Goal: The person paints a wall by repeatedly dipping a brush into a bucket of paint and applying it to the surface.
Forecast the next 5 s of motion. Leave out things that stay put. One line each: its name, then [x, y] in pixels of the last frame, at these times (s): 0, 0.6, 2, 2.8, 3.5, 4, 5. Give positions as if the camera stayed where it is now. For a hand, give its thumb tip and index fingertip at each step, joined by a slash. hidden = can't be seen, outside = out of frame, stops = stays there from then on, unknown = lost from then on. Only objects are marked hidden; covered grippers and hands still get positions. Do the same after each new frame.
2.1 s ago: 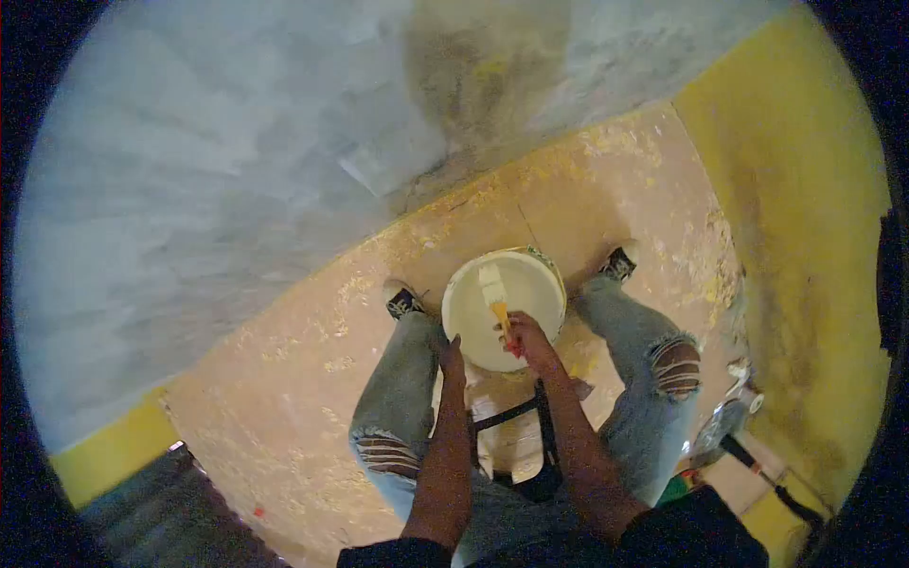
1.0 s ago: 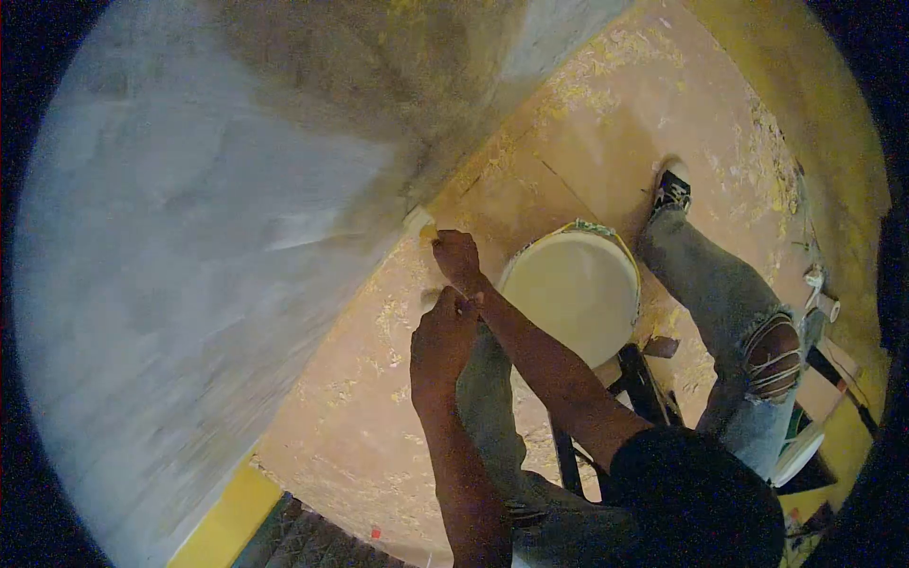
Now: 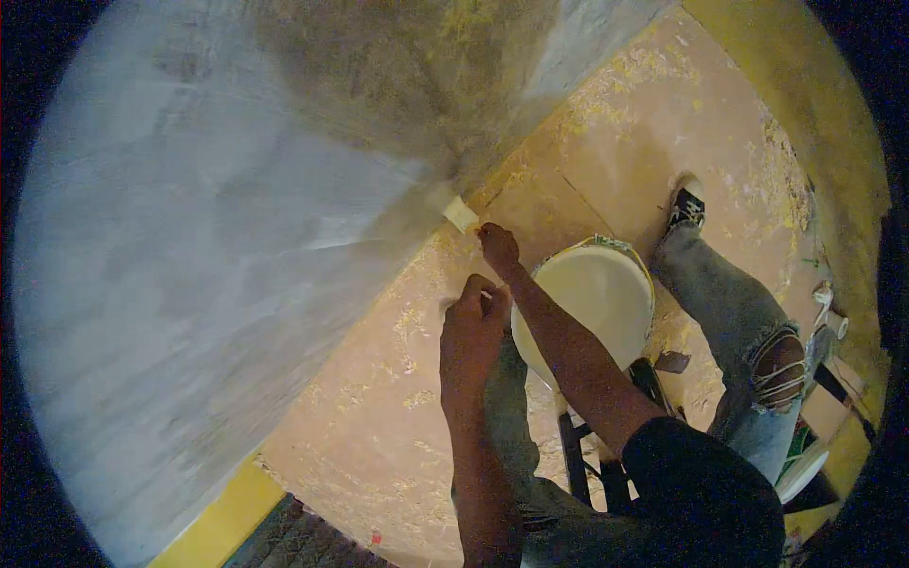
paintbrush with yellow and red handle: [470, 224] [465, 220] [481, 205] [483, 218] [474, 237] [463, 232] [444, 263]
left hand: [501, 293]/[493, 298] [505, 297]/[499, 297] [525, 294]/[515, 295] [536, 296]/[525, 291] [558, 300]/[542, 294] stops
right hand: [478, 231]/[482, 232] [466, 228]/[480, 231] [489, 219]/[492, 226] [486, 224]/[494, 226] [474, 250]/[483, 247] [465, 242]/[472, 243] [447, 268]/[457, 271]

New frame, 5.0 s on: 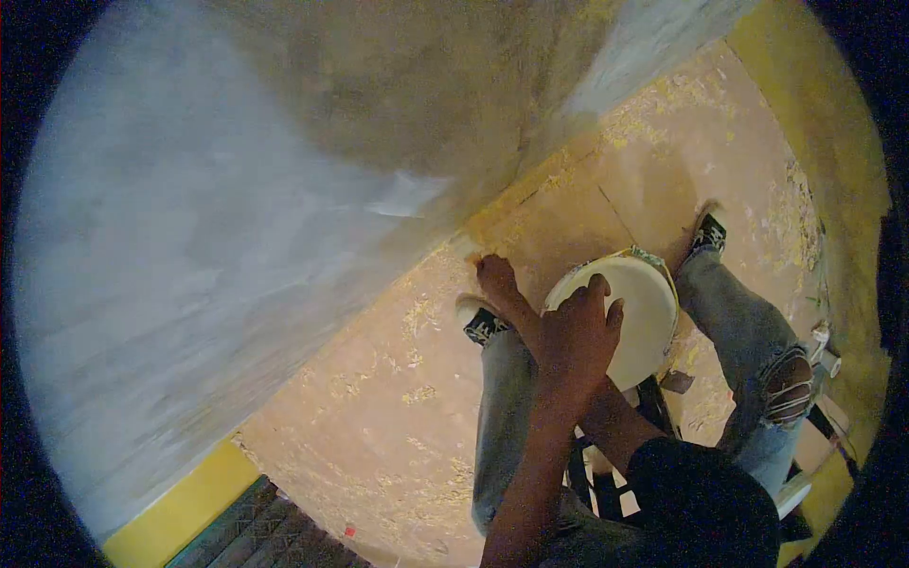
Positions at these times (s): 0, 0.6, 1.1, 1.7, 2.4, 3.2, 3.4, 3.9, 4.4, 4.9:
paintbrush with yellow and red handle: [473, 256] [452, 255] [449, 276] [496, 279] [597, 130] [673, 352] outside outside [774, 458] [612, 159]
left hand: [619, 304]/[602, 295] [609, 309]/[590, 297] [610, 303]/[590, 288] [595, 297]/[582, 283] [623, 267]/[613, 261] outside outside outside outside [590, 509]/[579, 508]
right hand: [476, 262]/[485, 266] [445, 260]/[447, 260] [448, 276]/[448, 274] [520, 317]/[517, 310] [611, 135]/[612, 160] [689, 371]/[660, 372] outside unknown

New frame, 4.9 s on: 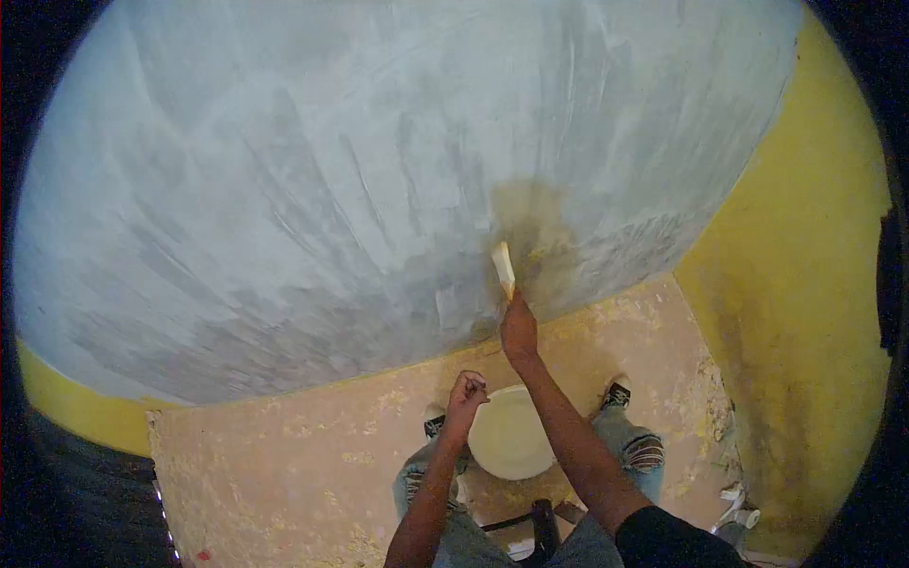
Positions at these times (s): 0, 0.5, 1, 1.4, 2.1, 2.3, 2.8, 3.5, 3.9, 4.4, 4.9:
paintbrush with yellow and red handle: [508, 284] [521, 233] [510, 299] [529, 235] [536, 266] [558, 214] [539, 301] [524, 291] [546, 293] [541, 261] [532, 281]
left hand: [486, 390]/[482, 384] [488, 390]/[487, 386] [488, 388]/[490, 384] [494, 389]/[495, 385] [504, 379]/[504, 374] [503, 374]/[505, 371] [506, 375]/[507, 372] [503, 380]/[504, 377] [511, 379]/[512, 377] stops
right hand: [512, 305]/[520, 286] [528, 266]/[528, 257] [511, 320]/[519, 304] [539, 250]/[540, 247] [537, 277]/[537, 284] [561, 230]/[552, 241] [542, 306]/[543, 313] [525, 300]/[523, 304] [547, 296]/[552, 298] [546, 273]/[542, 273] [539, 293]/[537, 300]

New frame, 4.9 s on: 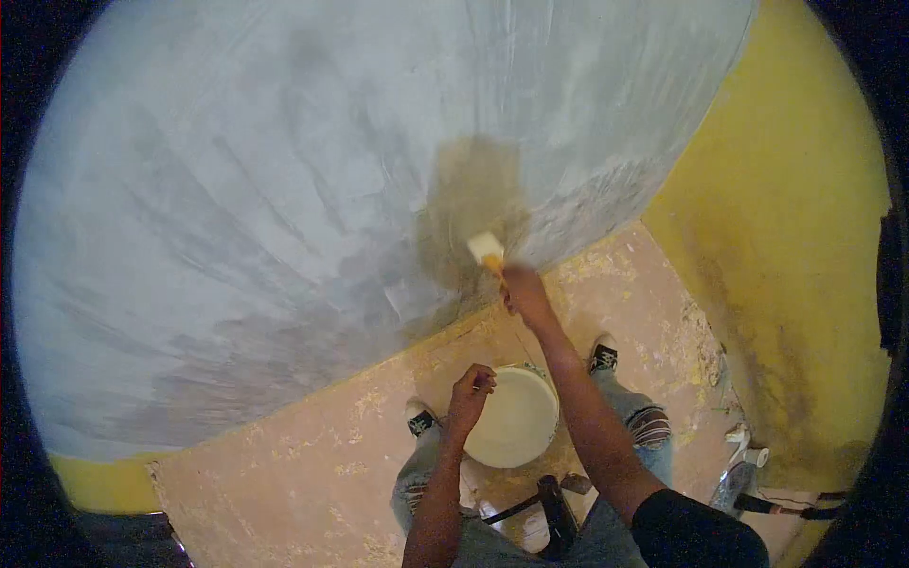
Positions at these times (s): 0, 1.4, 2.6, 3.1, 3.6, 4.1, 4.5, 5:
paintbrush with yellow and red handle: [491, 260] [503, 260] [532, 236] [499, 308] [531, 242] [504, 306] [536, 237] [520, 280]
left hand: [492, 378]/[492, 375] [505, 367]/[507, 365] [508, 370]/[509, 365] stops
right hand: [502, 273]/[501, 282] [505, 272]/[505, 283] [541, 250]/[529, 255] [502, 309]/[501, 315] [539, 256]/[530, 261] [501, 309]/[504, 305] [542, 251]/[531, 261] [525, 287]/[522, 294]

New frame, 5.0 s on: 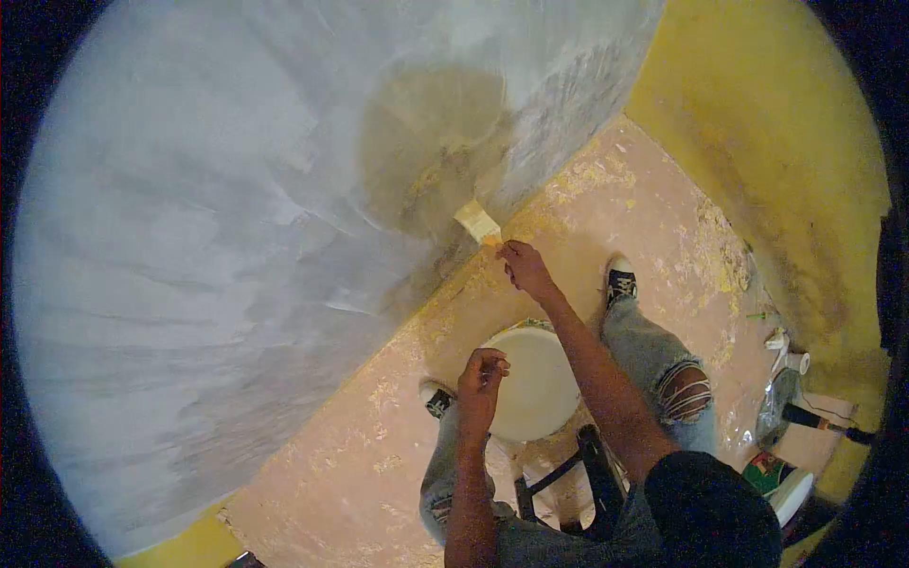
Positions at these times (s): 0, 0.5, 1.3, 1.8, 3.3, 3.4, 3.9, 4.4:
paintbrush with yellow and red handle: [489, 237] [540, 231] [528, 548] outside [580, 393] [595, 404] [632, 472] [627, 400]
black stool: [568, 479] [568, 479] [568, 479] hidden [622, 443] [619, 455] [610, 456] [610, 456]
left hand: [502, 363]/[501, 356] [506, 428]/[509, 421] outside/[556, 565] outside [606, 425]/[605, 421] [619, 436]/[618, 433] [630, 499]/[649, 488] [586, 482]/[585, 457]
right hand: [497, 246]/[496, 254] [573, 264]/[552, 275] [573, 539]/[551, 537] [554, 529]/[550, 520] [601, 453]/[601, 446] [603, 453]/[604, 446] [651, 486]/[631, 477] [635, 421]/[627, 418]

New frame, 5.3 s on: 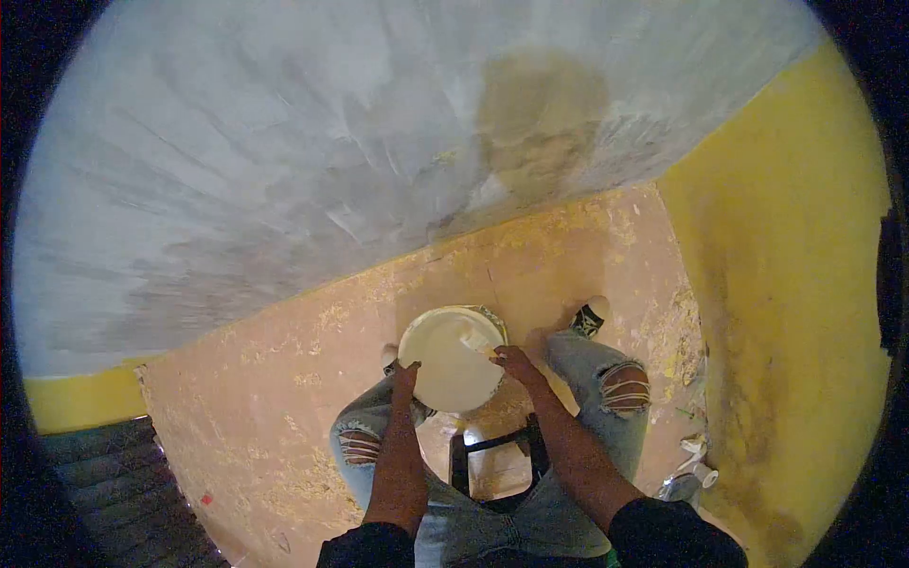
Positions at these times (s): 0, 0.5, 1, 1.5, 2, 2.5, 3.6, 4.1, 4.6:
paintbrush with yellow and red handle: [484, 349] [503, 344] [521, 336] [533, 349] [547, 376] [507, 348] [485, 326] stops
white paint bucket: [452, 358] [475, 350] [492, 343] stops
left hand: [420, 361]/[407, 356] [427, 370]/[436, 354] [452, 353]/[451, 339] [483, 358]/[478, 344] [473, 381]/[477, 370] [460, 325]/[459, 313] [464, 338]/[440, 311] [416, 333]/[423, 322] [427, 326]/[439, 321]
right hand: [489, 360]/[492, 353] [508, 353]/[514, 347] [522, 348]/[527, 341] [537, 373]/[541, 362] [553, 385]/[556, 376] [514, 349]/[519, 347] [485, 327]/[491, 330] [488, 322]/[487, 325] [477, 329]/[481, 324]

